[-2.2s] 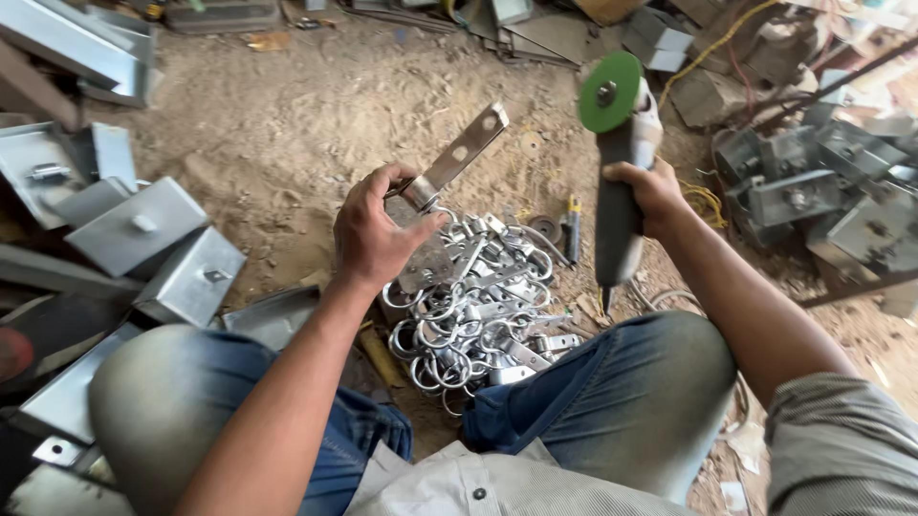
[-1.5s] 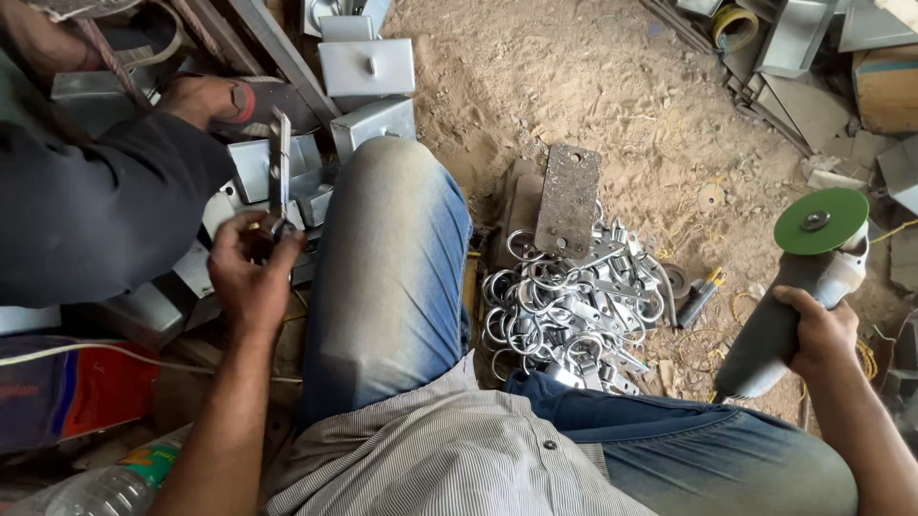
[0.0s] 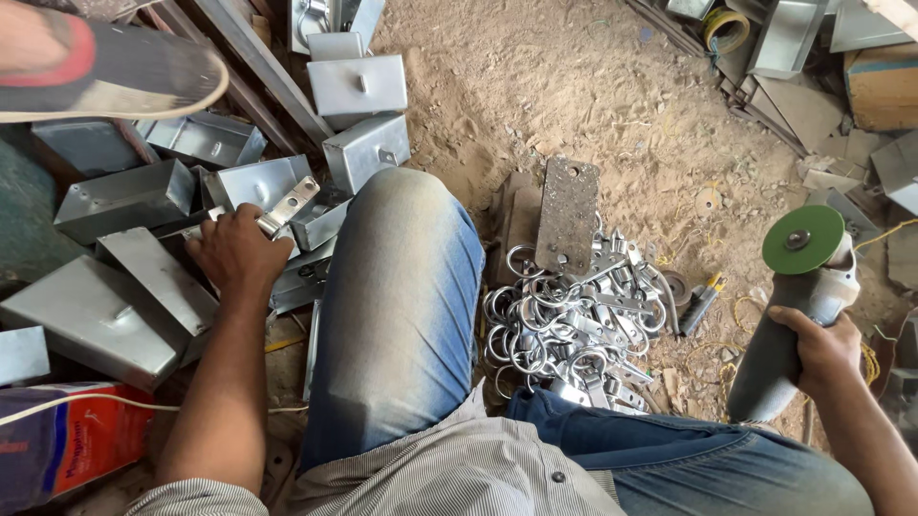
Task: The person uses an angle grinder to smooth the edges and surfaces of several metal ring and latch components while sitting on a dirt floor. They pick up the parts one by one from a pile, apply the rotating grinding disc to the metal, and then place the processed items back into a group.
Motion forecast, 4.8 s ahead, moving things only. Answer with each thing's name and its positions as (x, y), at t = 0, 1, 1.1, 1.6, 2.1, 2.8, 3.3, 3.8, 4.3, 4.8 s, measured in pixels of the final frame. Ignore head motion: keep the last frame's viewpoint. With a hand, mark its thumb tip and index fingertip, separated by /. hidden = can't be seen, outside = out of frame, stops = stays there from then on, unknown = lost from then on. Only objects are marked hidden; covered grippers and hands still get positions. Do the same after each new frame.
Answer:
angle grinder with green disc: (796, 305) (783, 306) (784, 308) (847, 297) (829, 317) (824, 315) (822, 308) (819, 312) (813, 321) (800, 321)
metal latch strap with ring: (283, 212) (288, 177) stops
left hand: (281, 242)/(257, 216) (293, 138)/(273, 106) (369, 123)/(355, 87) (607, 258)/(609, 231) (595, 294)/(588, 271) (580, 298)/(580, 275) (576, 302)/(573, 275) (573, 301)/(572, 275) stops
right hand: (777, 310)/(794, 299) (764, 312)/(783, 301) (766, 316)/(785, 302) (824, 299)/(844, 290) (806, 313)/(814, 307) (809, 316)/(807, 317) (807, 310)/(824, 303) (804, 318)/(806, 316) (802, 320)/(792, 322) (791, 316)/(776, 327)

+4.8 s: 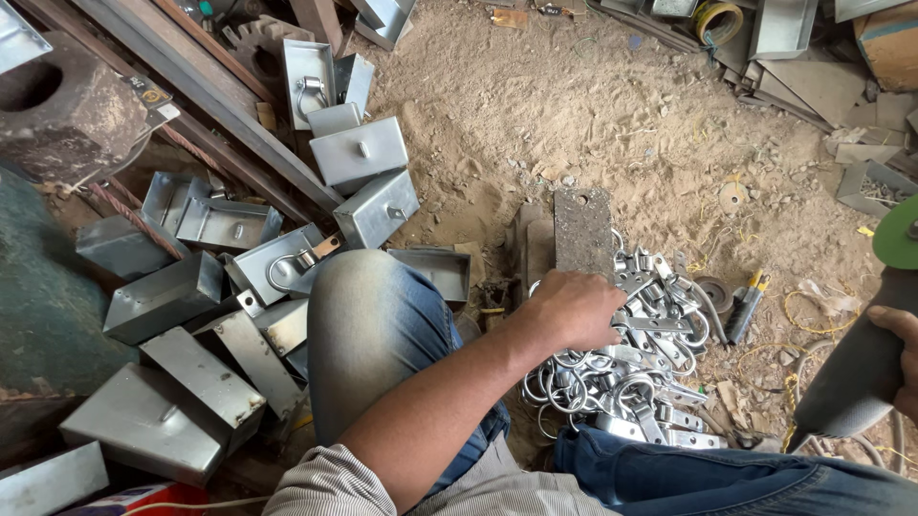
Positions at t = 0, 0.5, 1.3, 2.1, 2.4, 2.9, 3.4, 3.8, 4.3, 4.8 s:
angle grinder with green disc: (882, 315) (892, 319) (892, 318) (902, 313) outside (916, 311) (915, 314) (912, 321) (870, 317) (724, 341)
metal latch strap with ring: hidden hidden hidden hidden hidden hidden (637, 324) (617, 258) (579, 202) (591, 139)
left hand: (612, 337)/(600, 314) (611, 340)/(599, 313) (611, 340)/(601, 314) (609, 337)/(597, 313) (593, 308)/(584, 285) (579, 346)/(576, 334) (640, 325)/(620, 341) (590, 244)/(593, 261) (548, 204)/(552, 218) (550, 152)/(563, 157)
right hand: (869, 312)/(855, 325) (874, 316)/(864, 320) (874, 313)/(861, 318) (885, 315)/(881, 315) (900, 332)/outside (886, 312)/outside (880, 313)/(916, 297) (877, 320)/(916, 305) (828, 330)/(881, 302) (711, 370)/(721, 313)

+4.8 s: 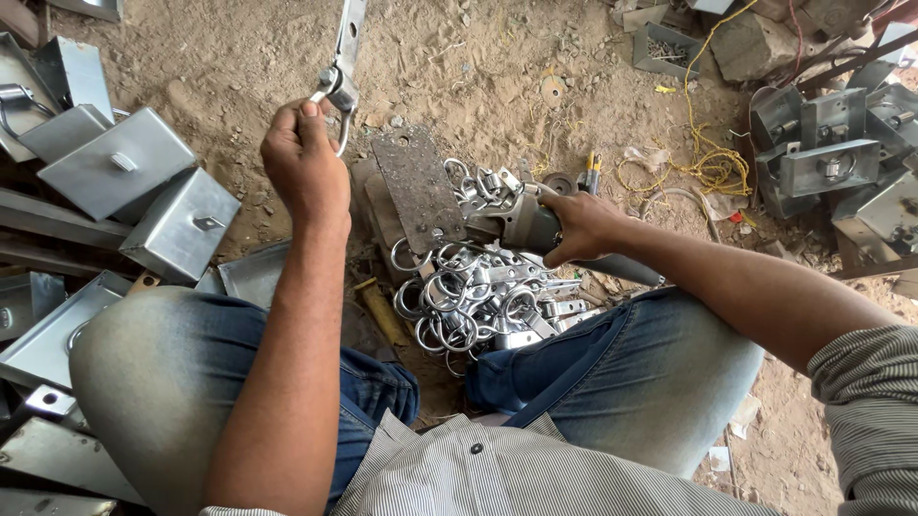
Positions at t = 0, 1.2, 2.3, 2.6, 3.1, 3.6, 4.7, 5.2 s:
angle grinder with green disc: (552, 234) (603, 187) (546, 197) (545, 201) (569, 182) (569, 163) (554, 180) (524, 175)
metal latch strap with ring: (341, 79) (438, 208) (438, 193) (438, 194) (416, 184) (416, 184) (437, 183) (434, 195)
left hand: (308, 106)/(328, 107) (436, 226)/(411, 190) (441, 209)/(415, 186) (439, 213)/(413, 184) (405, 123)/(373, 106) (383, 127)/(360, 148) (451, 212)/(416, 184) (441, 220)/(412, 197)
right hand: (550, 264)/(544, 209) (595, 210)/(611, 176) (539, 215)/(546, 185) (541, 219)/(551, 183) (554, 202)/(567, 172) (559, 180)/(571, 147) (544, 203)/(555, 162) (520, 200)/(526, 159)

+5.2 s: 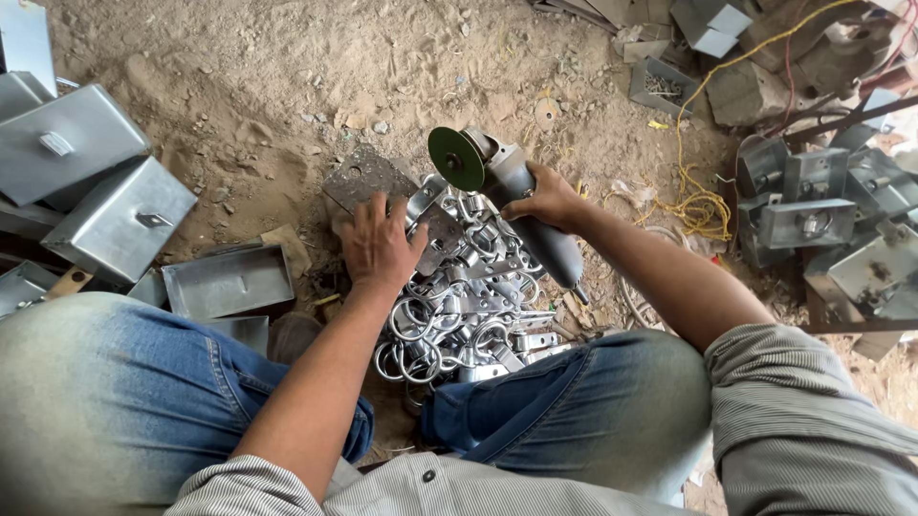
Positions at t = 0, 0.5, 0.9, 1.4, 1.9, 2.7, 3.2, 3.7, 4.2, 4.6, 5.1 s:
angle grinder with green disc: (514, 192) (516, 203) (515, 202) (516, 201) (519, 204) (517, 203) (521, 205) (518, 201) (520, 198) (523, 197) (463, 172)
metal latch strap with ring: (420, 202) (417, 207) (419, 206) (420, 205) (420, 206) (421, 207) (422, 207) (425, 205) (427, 207) (430, 206) (373, 200)
left hand: (425, 228)/(399, 201) (427, 233)/(401, 203) (429, 234)/(401, 201) (428, 234)/(398, 202) (429, 236)/(399, 203) (431, 236)/(399, 203) (432, 235)/(402, 206) (433, 235)/(403, 202) (436, 236)/(405, 204) (439, 235)/(409, 206) (389, 231)/(349, 219)
right hand: (507, 217)/(517, 177) (512, 224)/(515, 183) (510, 223)/(514, 186) (511, 224)/(517, 184) (512, 225)/(518, 188) (511, 226)/(516, 188) (516, 227)/(519, 186) (513, 225)/(520, 186) (517, 223)/(523, 180) (517, 221)/(524, 185) (468, 202)/(463, 166)

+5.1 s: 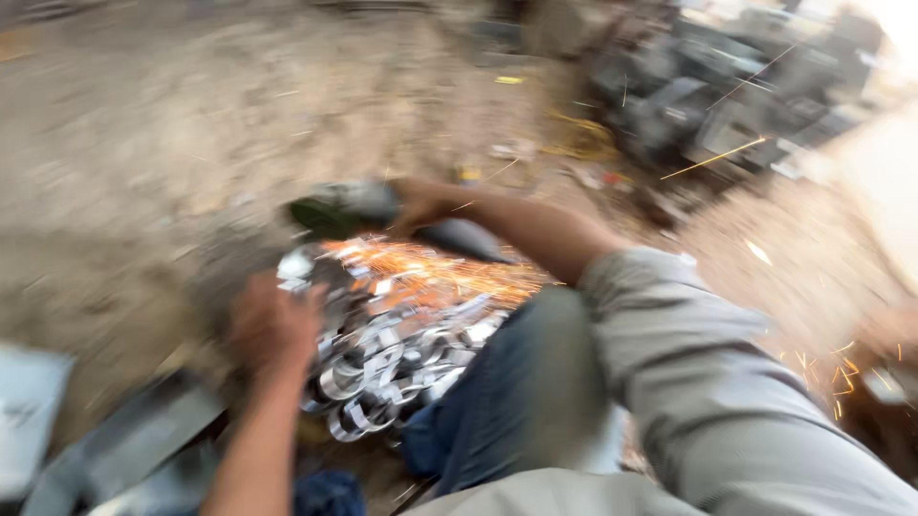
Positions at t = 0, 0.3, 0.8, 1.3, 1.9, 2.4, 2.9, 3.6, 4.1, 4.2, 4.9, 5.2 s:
angle grinder with green disc: (384, 215) (252, 211) (446, 215) (454, 218) (459, 220) (448, 214) stops
metal latch strap with ring: (296, 269) (182, 296) (354, 247) (360, 250) stops
left hand: (323, 293)/(280, 293) (220, 315)/(166, 321) (372, 269)/(336, 251) (377, 273)/(342, 256) stops
right hand: (395, 242)/(385, 208) (281, 241)/(254, 180) (449, 235)/(444, 193) (455, 242)/(457, 201) (461, 243)/(455, 210) (451, 238)/(448, 200) (450, 237)/(450, 198) (451, 239)/(451, 188) (457, 241)/(457, 196) (449, 237)/(454, 187) (451, 240)/(447, 205) (452, 241)/(448, 197)

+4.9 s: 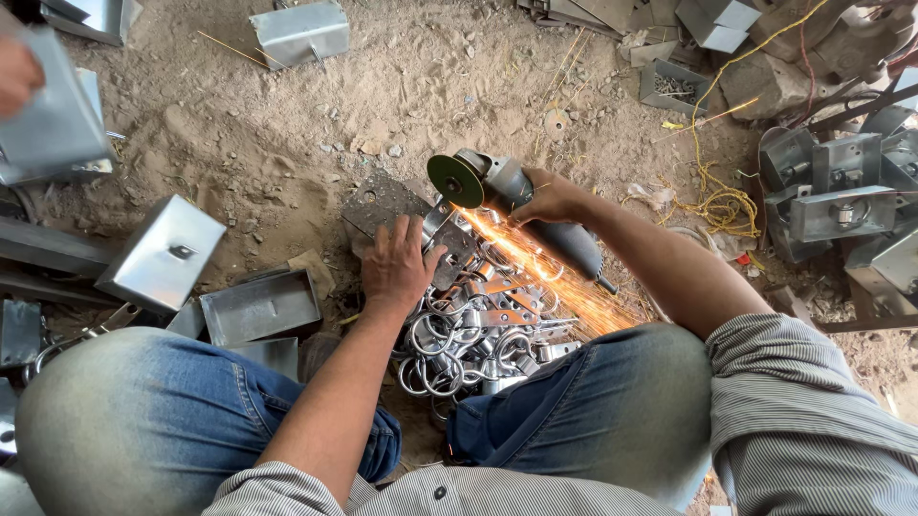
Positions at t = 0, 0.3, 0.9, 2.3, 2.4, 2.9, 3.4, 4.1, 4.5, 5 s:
angle grinder with green disc: (516, 198) (517, 201) (513, 195) (535, 205) (532, 209) (528, 220) (529, 216) (526, 218) (527, 223) (528, 226)
left hand: (445, 250)/(414, 220) (443, 249)/(413, 219) (446, 250)/(415, 219) (416, 223)/(407, 237) (415, 221)/(407, 237) (417, 219)/(410, 230) (412, 224)/(406, 231) (417, 229)/(407, 240) (423, 244)/(400, 220) (427, 248)/(404, 230)
right hand: (516, 226)/(517, 191) (517, 227)/(519, 183) (513, 218)/(515, 182) (533, 227)/(543, 192) (529, 229)/(537, 193) (524, 237)/(532, 200) (523, 238)/(529, 202) stops

